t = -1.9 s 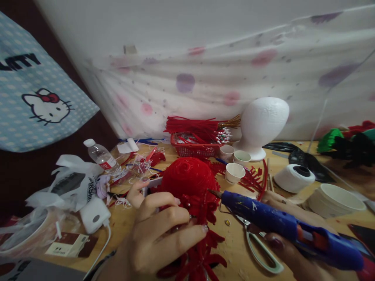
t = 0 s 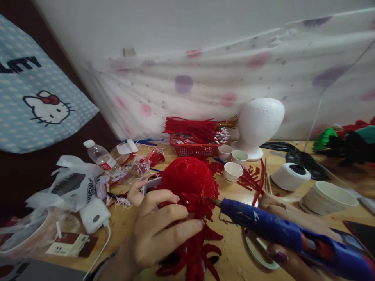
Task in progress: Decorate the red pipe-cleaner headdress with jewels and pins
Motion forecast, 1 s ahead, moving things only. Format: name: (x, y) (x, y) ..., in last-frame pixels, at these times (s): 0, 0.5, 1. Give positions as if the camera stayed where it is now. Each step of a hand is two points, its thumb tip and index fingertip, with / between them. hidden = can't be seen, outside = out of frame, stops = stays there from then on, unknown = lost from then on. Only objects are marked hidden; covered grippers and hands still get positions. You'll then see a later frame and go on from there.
right hand: (261, 240)/(266, 245) (257, 238)/(263, 242) (262, 249)/(256, 241)

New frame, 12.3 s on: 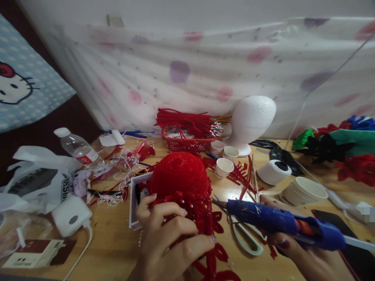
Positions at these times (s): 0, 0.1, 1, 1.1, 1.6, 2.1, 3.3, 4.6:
blue hot glue gun: hidden hidden (296, 249) (297, 250) (296, 255) (298, 200) hidden (307, 248)
red jeweled pipe-cleaner ornament: (206, 246) (206, 246) (208, 251) (208, 251) (208, 252) (204, 255) (213, 257) (214, 259)
left hand: (202, 247)/(213, 242) (204, 247)/(212, 242) (201, 247)/(213, 243) (201, 246)/(212, 243) (200, 248)/(211, 242) (195, 252)/(206, 247) (213, 260)/(217, 247) (200, 250)/(215, 248)

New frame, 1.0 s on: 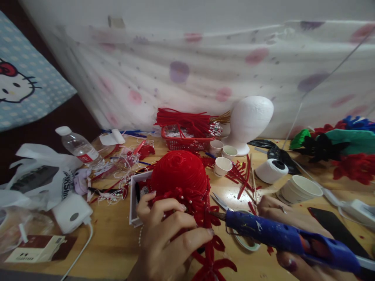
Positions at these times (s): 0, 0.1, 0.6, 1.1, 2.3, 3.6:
blue hot glue gun: (288, 238) (290, 239) (289, 245) (292, 195) hidden (300, 239)
red jeweled pipe-cleaner ornament: (206, 242) (206, 242) (206, 243) (202, 246) (211, 246) (212, 249)
left hand: (200, 238)/(211, 235) (200, 237)/(210, 235) (198, 238)/(209, 234) (194, 242)/(205, 238) (210, 249)/(215, 238) (199, 241)/(213, 239)
right hand: (276, 250)/(275, 251) (276, 255)/(274, 253) (277, 264)/(261, 236) (271, 192)/(276, 195) unknown

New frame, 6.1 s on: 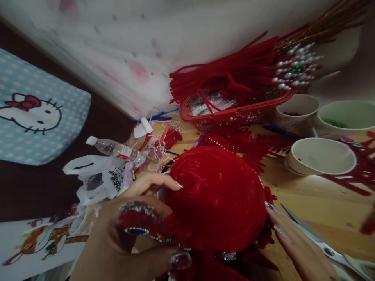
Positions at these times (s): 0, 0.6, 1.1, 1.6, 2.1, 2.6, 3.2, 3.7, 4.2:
red jeweled pipe-cleaner ornament: (156, 219) (176, 209) (184, 185) (182, 185) (183, 187) (181, 196) (174, 207) (173, 209) (182, 203)
red pipe-cleaner headdress: (217, 207) (215, 218) (206, 227) (202, 224) (205, 229) (208, 233) (217, 205) (216, 199) (217, 206)
right hand: (264, 264)/(265, 220) (258, 274)/(267, 230) (270, 280)/(270, 221) (260, 279)/(262, 217) (261, 277)/(266, 221) outside/(270, 246) (254, 245)/(251, 221) unknown

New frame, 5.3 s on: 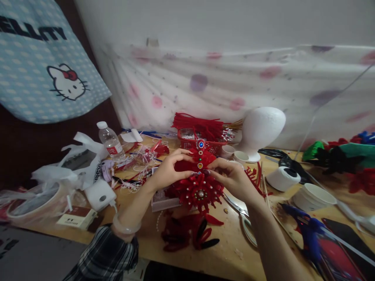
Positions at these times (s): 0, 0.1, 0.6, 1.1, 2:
left hand: (196, 172)/(196, 163) (194, 173)/(194, 166) (198, 171)/(194, 168) (198, 172)/(194, 167) (159, 152)/(161, 170)
right hand: (206, 170)/(206, 173) (206, 170)/(206, 172) (206, 173)/(208, 173) (205, 173)/(206, 174) (238, 160)/(237, 175)

